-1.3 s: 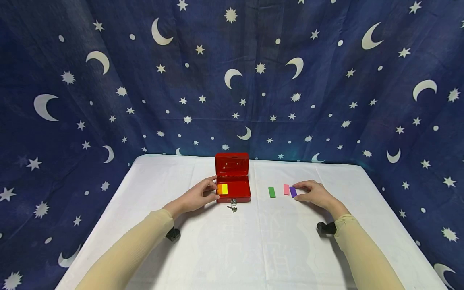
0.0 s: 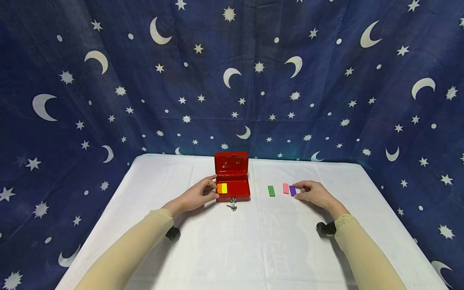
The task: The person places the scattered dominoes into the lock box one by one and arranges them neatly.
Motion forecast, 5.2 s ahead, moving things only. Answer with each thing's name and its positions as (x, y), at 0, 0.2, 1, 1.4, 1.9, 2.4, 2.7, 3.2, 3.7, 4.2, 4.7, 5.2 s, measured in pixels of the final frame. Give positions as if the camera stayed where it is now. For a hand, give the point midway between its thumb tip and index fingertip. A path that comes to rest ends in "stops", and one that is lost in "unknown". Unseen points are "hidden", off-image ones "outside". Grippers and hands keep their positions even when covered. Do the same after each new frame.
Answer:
purple domino: (293, 191) (293, 190) (285, 183) (278, 183) (262, 182) (250, 182) (244, 181) (240, 182) (235, 183) (232, 183) (231, 186) (230, 188)
right hand: (296, 191) (297, 191) (288, 185) (281, 185) (264, 185) (253, 184) (247, 183) (242, 183) (238, 184) (235, 185) (233, 188) (234, 190)

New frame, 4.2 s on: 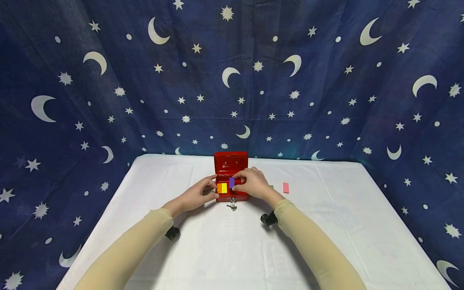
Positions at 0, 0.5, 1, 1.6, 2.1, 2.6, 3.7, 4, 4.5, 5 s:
right hand: (235, 184) (233, 187) (234, 189) (233, 189) (233, 189) (233, 189) (232, 189) (232, 187) (241, 183) (266, 181)

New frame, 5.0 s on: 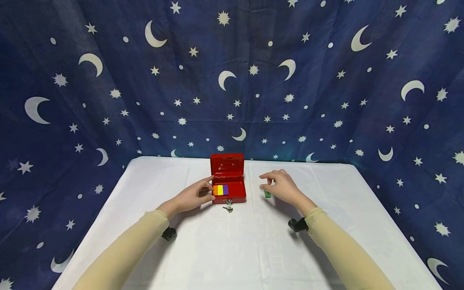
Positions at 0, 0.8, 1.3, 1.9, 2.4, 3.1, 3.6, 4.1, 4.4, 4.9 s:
right hand: (262, 183) (285, 186) (287, 189) stops

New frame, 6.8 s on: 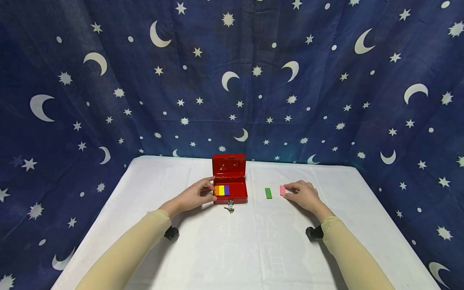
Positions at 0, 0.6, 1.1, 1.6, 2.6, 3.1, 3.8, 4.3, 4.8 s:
pink domino: (283, 190) (283, 190) (283, 191) (281, 188) (268, 185) (261, 186) (252, 186) (245, 186) (241, 186)
right hand: (287, 192) (287, 192) (288, 193) (285, 189) (271, 187) (264, 188) (255, 188) (249, 188) (244, 188)

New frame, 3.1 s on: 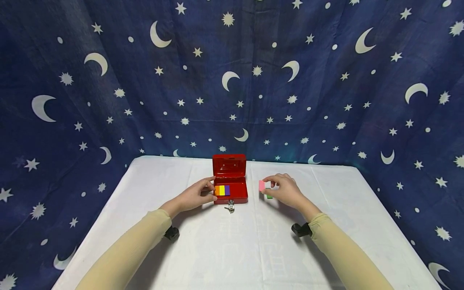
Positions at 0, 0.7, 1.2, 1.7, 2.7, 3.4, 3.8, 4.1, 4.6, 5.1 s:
pink domino: (262, 186) (252, 186) (246, 186) (242, 186) (234, 186) (233, 189) stops
right hand: (264, 188) (255, 188) (249, 188) (244, 188) (236, 188) (235, 191) stops

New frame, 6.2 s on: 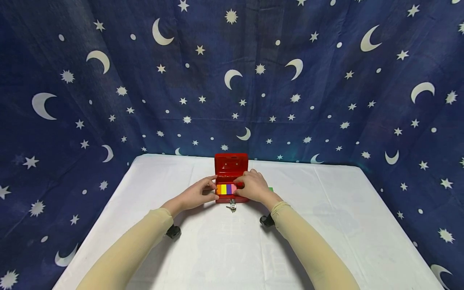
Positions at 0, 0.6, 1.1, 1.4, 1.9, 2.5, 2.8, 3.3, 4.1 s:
right hand: (235, 190) (237, 185) (249, 181) (258, 179) (265, 183) (268, 189) (271, 190) stops

